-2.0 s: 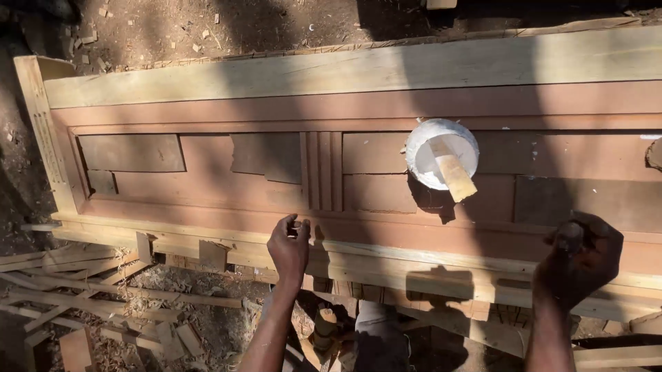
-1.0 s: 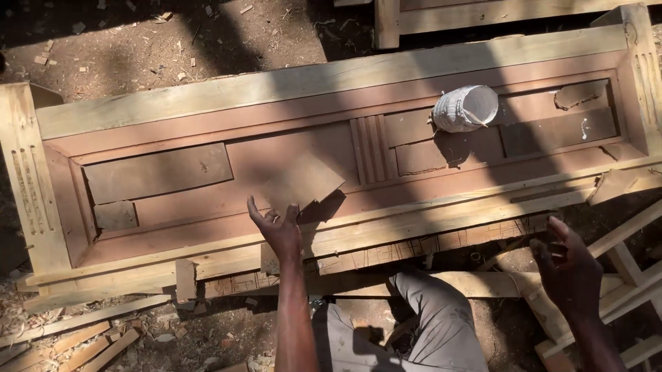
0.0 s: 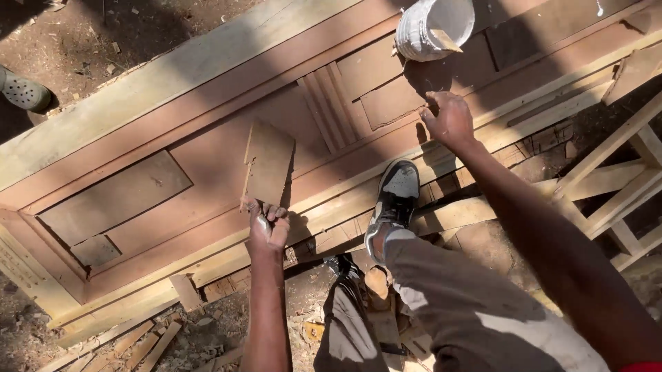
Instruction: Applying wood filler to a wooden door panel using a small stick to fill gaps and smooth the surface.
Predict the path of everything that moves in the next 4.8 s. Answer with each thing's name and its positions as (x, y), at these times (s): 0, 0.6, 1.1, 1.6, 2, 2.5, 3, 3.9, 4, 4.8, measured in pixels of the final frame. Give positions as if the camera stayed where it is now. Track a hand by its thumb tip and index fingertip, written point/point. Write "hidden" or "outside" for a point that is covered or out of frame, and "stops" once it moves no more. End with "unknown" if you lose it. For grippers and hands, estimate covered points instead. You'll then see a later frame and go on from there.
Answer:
white plastic glue jar: (434, 27) (434, 27) (434, 27) (437, 27) (448, 41) (442, 28) stops
flat wooden spreading stick: (445, 40) (445, 40) (448, 39) (453, 27) (456, 64) (465, 58) (430, 114) (405, 116) (388, 121) (372, 112)
short brown hardboard piece: (268, 167) (270, 177) (328, 136) (333, 124) (333, 124) (333, 124) (333, 124) (355, 129) stops
left hand: (250, 193)/(263, 205) (253, 197)/(257, 214) (295, 143)/(284, 147) (434, 32)/(428, 15) (448, 57)/(447, 40) (433, 23)/(428, 12) (309, 162)/(292, 170) (310, 134)/(307, 143) (308, 145)/(304, 153) (305, 155)/(310, 151)
right hand: (427, 108)/(432, 93) (391, 102)/(411, 84) (455, 52)/(455, 41) (459, 48)/(456, 36) (454, 71)/(453, 80) (482, 77)/(484, 75) (445, 133)/(447, 126) (421, 128)/(417, 126) (404, 134)/(403, 131) (384, 122)/(393, 132)

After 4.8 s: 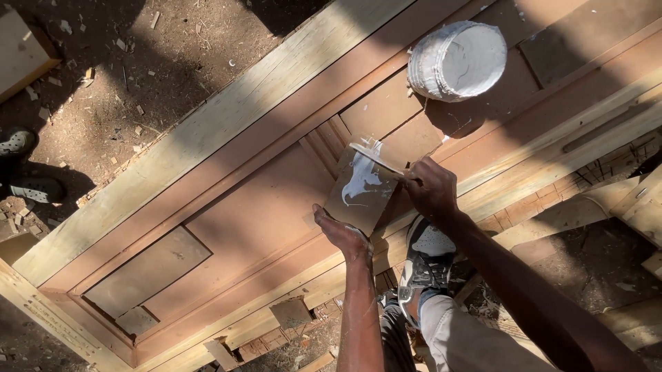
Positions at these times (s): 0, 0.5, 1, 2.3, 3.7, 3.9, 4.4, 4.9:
white plastic glue jar: (457, 61) (457, 61) (457, 61) (457, 61) (469, 70) (465, 75) (455, 75) (438, 65)
flat wooden spreading stick: (383, 163) (383, 183) (387, 167) (387, 178) (485, 92) (482, 99) (475, 116) (468, 140)
short brown hardboard piece: (364, 186) (366, 185) (362, 188) (354, 173) (357, 156) (357, 156) (357, 156) (356, 166)
left hand: (316, 217)/(323, 205) (316, 228)/(324, 208) (310, 216)/(327, 191) (303, 196)/(317, 178) (475, 127)/(471, 55) (472, 122)/(470, 66) (459, 118)/(451, 55) (321, 194)/(295, 197)
right hand: (399, 173)/(411, 181) (401, 196)/(414, 208) (398, 183)/(415, 193) (401, 185)/(416, 191) (489, 105)/(490, 111) (475, 126)/(473, 129) (487, 120)/(483, 112) (489, 171)/(485, 158)

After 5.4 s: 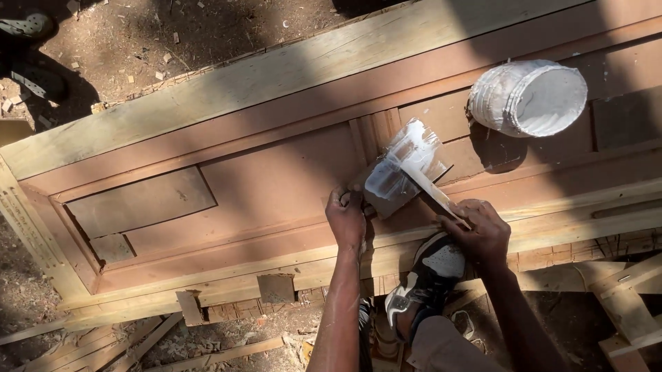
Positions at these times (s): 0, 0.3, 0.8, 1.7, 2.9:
flat wooden spreading stick: (431, 190) (455, 167) (444, 183) (447, 150) (649, 183)
short brown hardboard piece: (404, 168) (409, 175) (419, 170) (415, 165) (403, 160)
left hand: (356, 188)/(357, 189) (368, 193)/(374, 192) (380, 193)/(388, 192) (365, 184)/(374, 188) (353, 199)/(369, 197)
right hand: (445, 214)/(455, 207) (467, 188)/(480, 194) (463, 202)/(472, 209) (461, 168)/(467, 179) (643, 240)/(652, 236)

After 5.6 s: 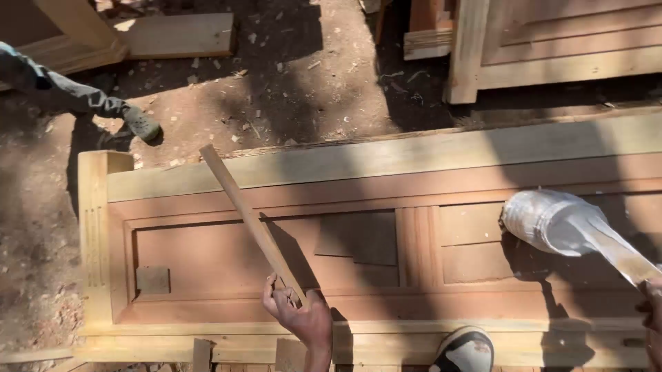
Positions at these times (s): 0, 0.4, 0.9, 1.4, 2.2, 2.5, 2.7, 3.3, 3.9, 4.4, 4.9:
white plastic glue jar: (553, 222) (553, 222) (539, 223) (548, 244) (491, 258) (474, 267) (477, 274) (447, 270) (460, 280) (475, 276) (404, 239)
flat wooden spreading stick: (619, 250) (605, 260) (569, 256) (526, 275) (471, 299) (471, 287) (473, 280) (478, 279) (474, 279) (492, 283) (455, 271)
long brown hardboard strip: (254, 224) (435, 249) (431, 255) stops
left hand: (304, 298)/(287, 278) (430, 333)/(415, 302) (523, 190)/(517, 241) (540, 226)/(520, 227) (490, 286)/(439, 229) (468, 283)/(430, 244) (476, 299)/(428, 250) (449, 309)/(387, 264) (471, 308)/(407, 262) (495, 317)/(428, 268) (432, 270)/(370, 243)
right hand: (650, 287)/(645, 284) (623, 269)/(624, 268) (579, 285)/(579, 282) (579, 283)/(577, 282) (504, 329)/(501, 318) (488, 309)/(488, 301) (490, 299)/(491, 291) (492, 299)/(492, 288) (485, 295)/(489, 283) (489, 285)/(497, 276) (475, 289)/(478, 283)

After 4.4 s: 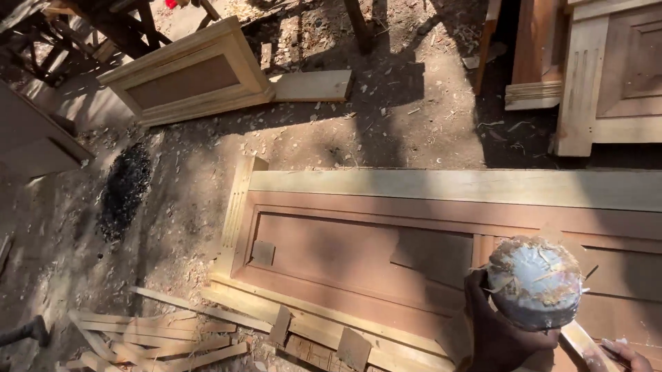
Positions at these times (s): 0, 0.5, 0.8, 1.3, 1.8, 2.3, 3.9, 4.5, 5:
white plastic glue jar: (534, 282) (469, 243) (446, 256) (428, 288) (382, 279) (387, 281) (388, 299) (386, 301) (389, 316)
flat wooden spreading stick: (590, 349) (540, 319) (531, 298) (544, 301) (557, 304) (556, 280) (587, 305) (521, 345) (503, 340)
left hand: (552, 328)/(490, 271) (495, 277)/(441, 246) (465, 272)/(426, 259) (438, 296)/(436, 300) (365, 284)/(382, 288) (376, 280)/(383, 276) (371, 302)/(386, 292) (369, 306)/(380, 296) (367, 319)/(387, 308)
right hand: (585, 349)/(599, 344) (562, 344)/(568, 341) (566, 316)/(573, 318) unknown

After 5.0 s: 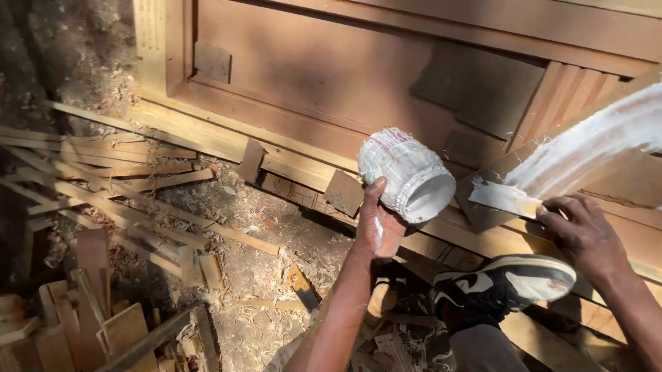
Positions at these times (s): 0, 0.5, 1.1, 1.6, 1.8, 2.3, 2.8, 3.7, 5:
white plastic glue jar: (407, 175) (411, 181) (424, 160) (440, 143) (435, 137) (432, 136) (501, 140) (443, 135) (446, 154)
flat wooden spreading stick: (507, 199) (539, 222) outside outside (563, 182) (585, 218) (557, 211) (525, 204) (611, 174)
left hand: (382, 179)/(400, 162) (377, 189)/(393, 168) (399, 167)/(415, 153) (417, 149)/(426, 134) (411, 143)/(420, 128) (404, 141)/(424, 130) (506, 162)/(485, 132) (434, 139)/(437, 122) (428, 164)/(430, 142)
right hand: (549, 229)/(540, 210) (562, 236)/(567, 230) outside outside (595, 205)/(600, 215) (632, 229)/(631, 229) (530, 186)/(535, 199) (555, 225)/(563, 235) (621, 194)/(640, 198)

